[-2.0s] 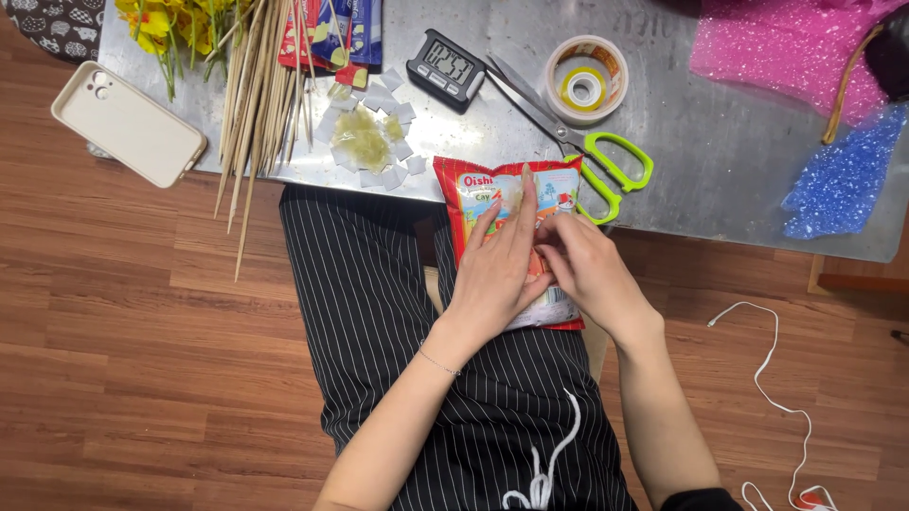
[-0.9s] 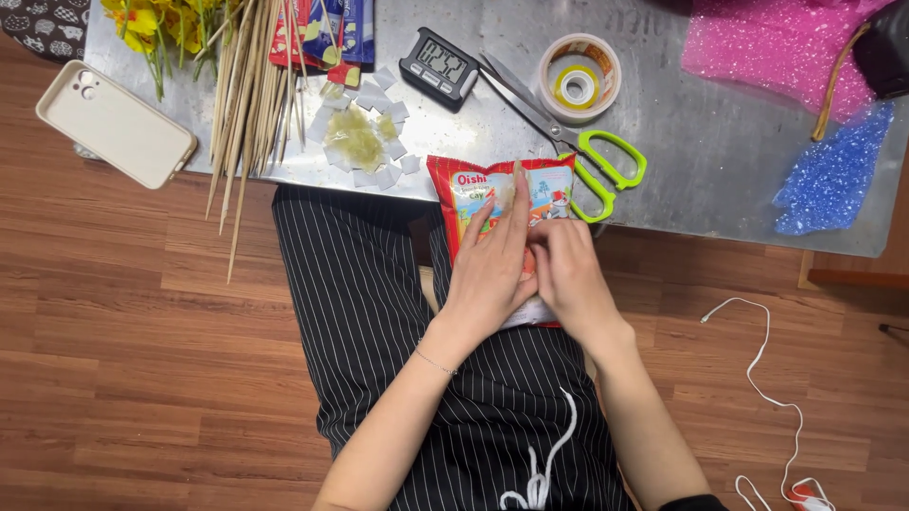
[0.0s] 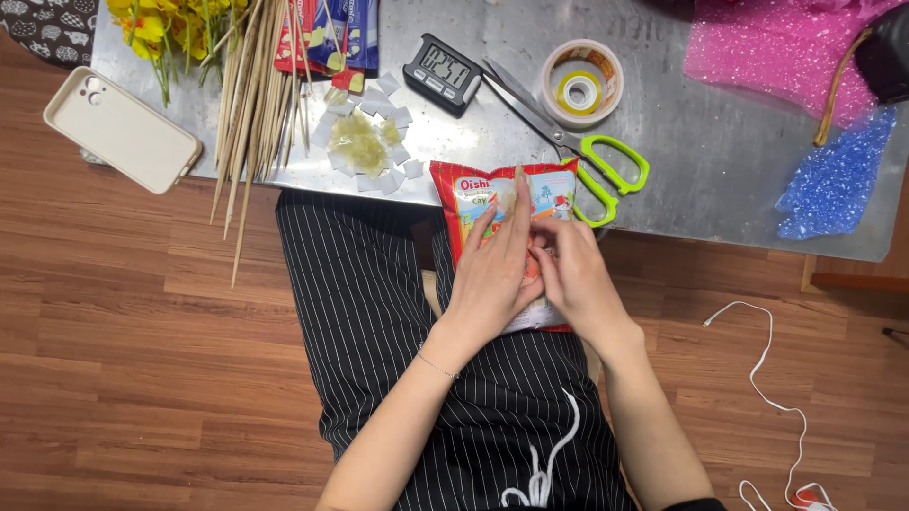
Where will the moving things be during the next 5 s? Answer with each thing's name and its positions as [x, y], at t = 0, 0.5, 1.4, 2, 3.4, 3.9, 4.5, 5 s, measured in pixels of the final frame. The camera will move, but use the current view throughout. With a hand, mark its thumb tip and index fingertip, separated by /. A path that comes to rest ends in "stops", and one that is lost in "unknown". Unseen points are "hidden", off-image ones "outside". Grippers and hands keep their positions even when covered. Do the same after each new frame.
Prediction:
right hand: [535, 248]/[534, 222] [529, 256]/[541, 229] [543, 251]/[539, 228] [542, 253]/[528, 223] [549, 255]/[535, 244] [541, 258]/[540, 230] [540, 259]/[532, 246] [535, 248]/[528, 228]

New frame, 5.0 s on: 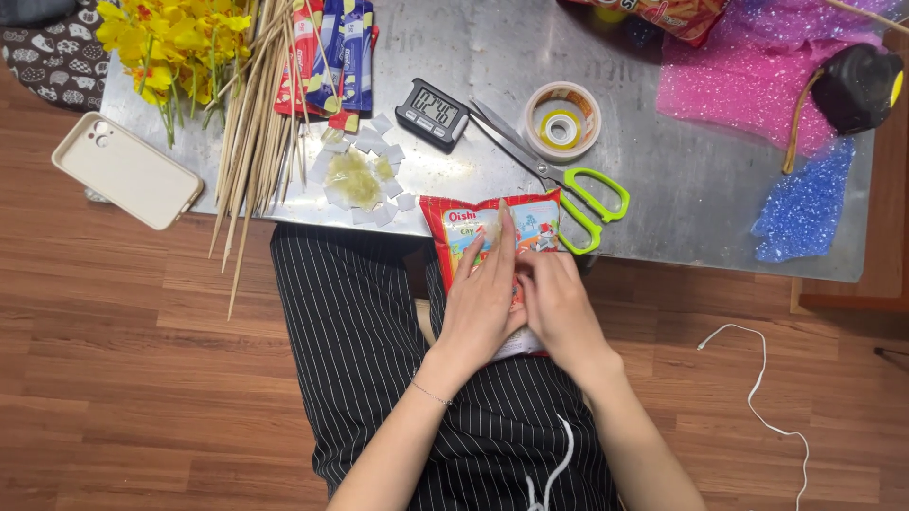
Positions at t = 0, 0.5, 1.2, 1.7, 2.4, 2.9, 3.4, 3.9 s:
right hand: [521, 273]/[513, 254] [525, 277]/[521, 258] [521, 277]/[514, 271] [520, 280]/[527, 246] [513, 282]/[528, 243] [521, 281]/[520, 260] [518, 276]/[525, 251] [513, 279]/[528, 266]

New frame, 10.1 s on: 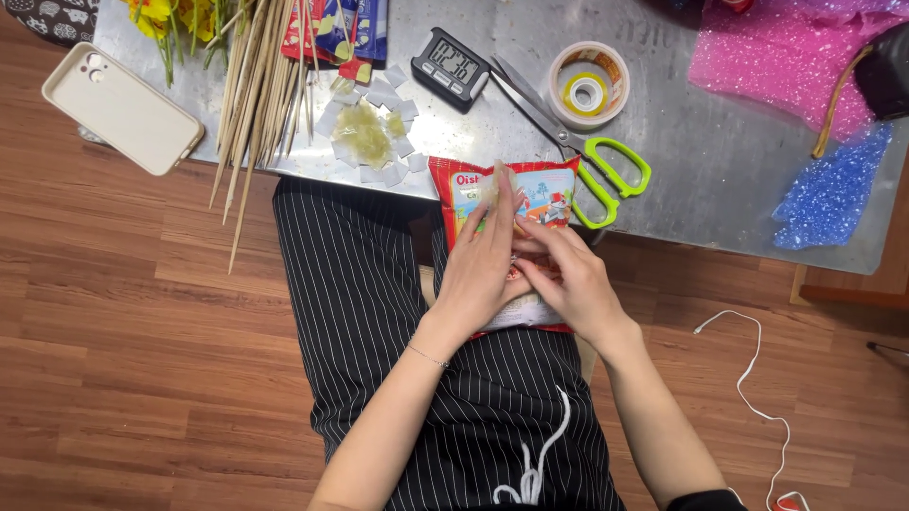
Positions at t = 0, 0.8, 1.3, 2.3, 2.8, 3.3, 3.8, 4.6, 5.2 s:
left hand: [550, 275]/[501, 173] [554, 280]/[501, 175] [554, 279]/[504, 176] [553, 279]/[501, 172] [546, 278]/[499, 179] [551, 279]/[494, 171] [550, 276]/[497, 169] [559, 272]/[490, 157] [548, 264]/[490, 157]
right hand: [520, 265]/[519, 223] [523, 267]/[520, 217] [522, 261]/[513, 234] [528, 265]/[514, 231] [518, 259]/[509, 226] [525, 270]/[515, 232] [516, 258]/[508, 234] [518, 251]/[515, 245] [528, 256]/[522, 248]

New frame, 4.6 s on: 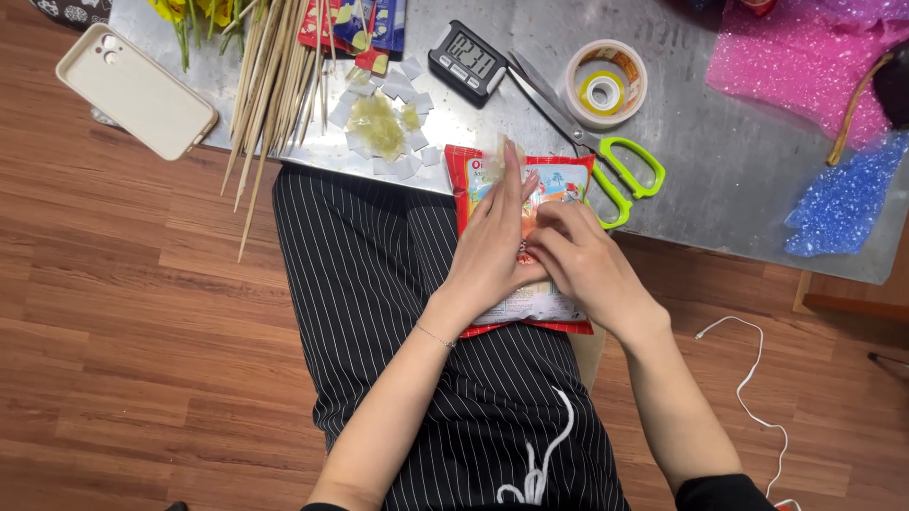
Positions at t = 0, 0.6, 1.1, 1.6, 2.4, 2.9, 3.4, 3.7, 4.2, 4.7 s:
left hand: [570, 267]/[507, 148] [559, 259]/[507, 148] [566, 265]/[511, 148] [567, 268]/[511, 149] [571, 269]/[512, 149] [561, 265]/[516, 149] [561, 267]/[511, 148] [560, 269]/[509, 149] [560, 264]/[559, 192] [531, 239]/[550, 204]
right hand: [531, 244]/[527, 237] [539, 250]/[534, 241] [548, 249]/[542, 242] [554, 250]/[549, 243] [557, 235]/[553, 234] [529, 245]/[532, 235] [541, 236]/[540, 229] [542, 242]/[547, 232] [558, 226]/[567, 220] [544, 216]/[576, 187]

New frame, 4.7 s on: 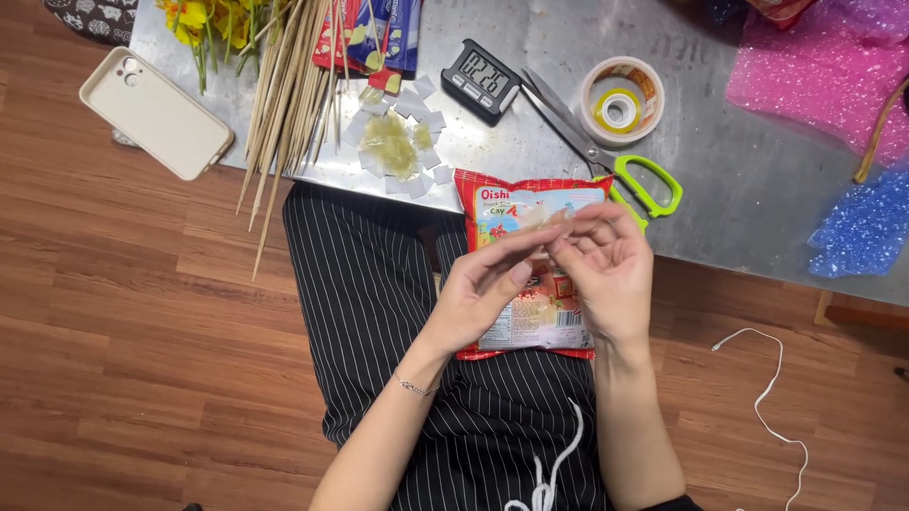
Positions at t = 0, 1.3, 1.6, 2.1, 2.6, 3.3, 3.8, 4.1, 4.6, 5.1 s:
red Oishi snack bag: [531, 265] [528, 264] [529, 266] [559, 195] [537, 189] stops
left hand: [534, 271]/[554, 234] [515, 268]/[534, 253] [517, 274]/[531, 254] [560, 236]/[559, 177] [557, 257]/[559, 165] [552, 258]/[547, 148] stops
right hand: [549, 243]/[582, 214] [569, 268]/[584, 239] [558, 272]/[581, 237] [574, 204]/[595, 175] [543, 246]/[549, 215] [550, 253]/[553, 231] [546, 238]/[552, 227] [553, 244]/[551, 226] [543, 238]/[543, 229] [554, 220]/[556, 224]

